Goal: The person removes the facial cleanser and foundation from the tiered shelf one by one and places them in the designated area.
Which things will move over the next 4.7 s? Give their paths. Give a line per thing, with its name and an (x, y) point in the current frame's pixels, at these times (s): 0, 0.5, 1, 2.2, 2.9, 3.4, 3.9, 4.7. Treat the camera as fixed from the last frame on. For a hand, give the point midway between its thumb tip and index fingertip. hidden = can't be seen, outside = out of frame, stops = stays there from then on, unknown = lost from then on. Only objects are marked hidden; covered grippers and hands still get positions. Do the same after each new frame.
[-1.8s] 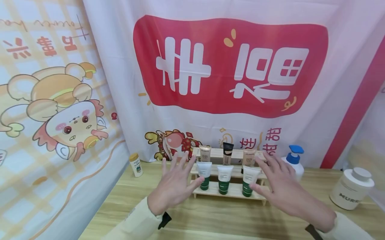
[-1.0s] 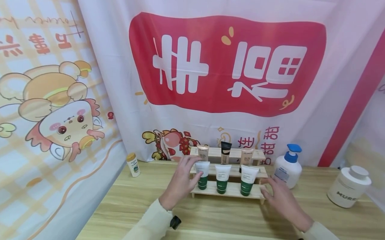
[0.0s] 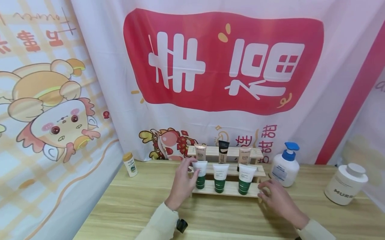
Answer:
white and green cleanser tube: (200, 174) (189, 169) (173, 168) (177, 175) stops
white and green cleanser tube: (220, 178) (220, 178) (220, 178) (220, 178) (220, 178) (220, 177) (205, 175) (163, 176)
left hand: (196, 165) (182, 160) (169, 155) (171, 153) (211, 168) (215, 169) (198, 166) (157, 164)

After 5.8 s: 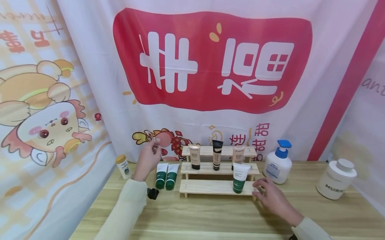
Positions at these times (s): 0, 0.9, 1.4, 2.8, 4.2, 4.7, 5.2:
white and green cleanser tube: (240, 178) (240, 178) (231, 178) (148, 174) stops
beige BB cream tube: (195, 157) (195, 157) (195, 157) (195, 157) (195, 157) (188, 168) (172, 193)
left hand: (159, 146) (237, 167) (227, 168) (145, 162) (191, 152) (183, 162) (172, 180)

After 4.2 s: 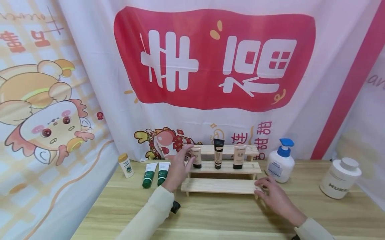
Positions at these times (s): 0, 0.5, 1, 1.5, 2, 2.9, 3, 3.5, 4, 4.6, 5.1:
beige BB cream tube: (196, 156) (189, 166) (173, 192) (170, 209) (169, 209) (168, 210) stops
black and beige foundation tube: (218, 154) (218, 154) (218, 154) (218, 154) (218, 154) (220, 154) (220, 155) (197, 163) (158, 203) (157, 211) (155, 211)
left hand: (192, 151) (184, 161) (173, 178) (169, 194) (169, 192) (220, 147) (220, 147) (197, 152) (162, 182) (156, 194) (157, 193)

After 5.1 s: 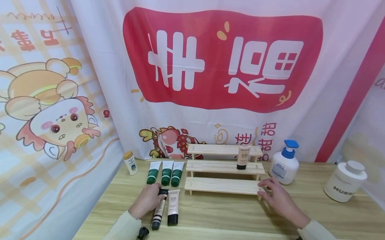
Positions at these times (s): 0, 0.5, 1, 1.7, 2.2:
beige BB cream tube: (243, 157) (243, 157) (243, 157) (240, 158) (207, 156)
left hand: (161, 191) (201, 161) (237, 149) (236, 150) (203, 148)

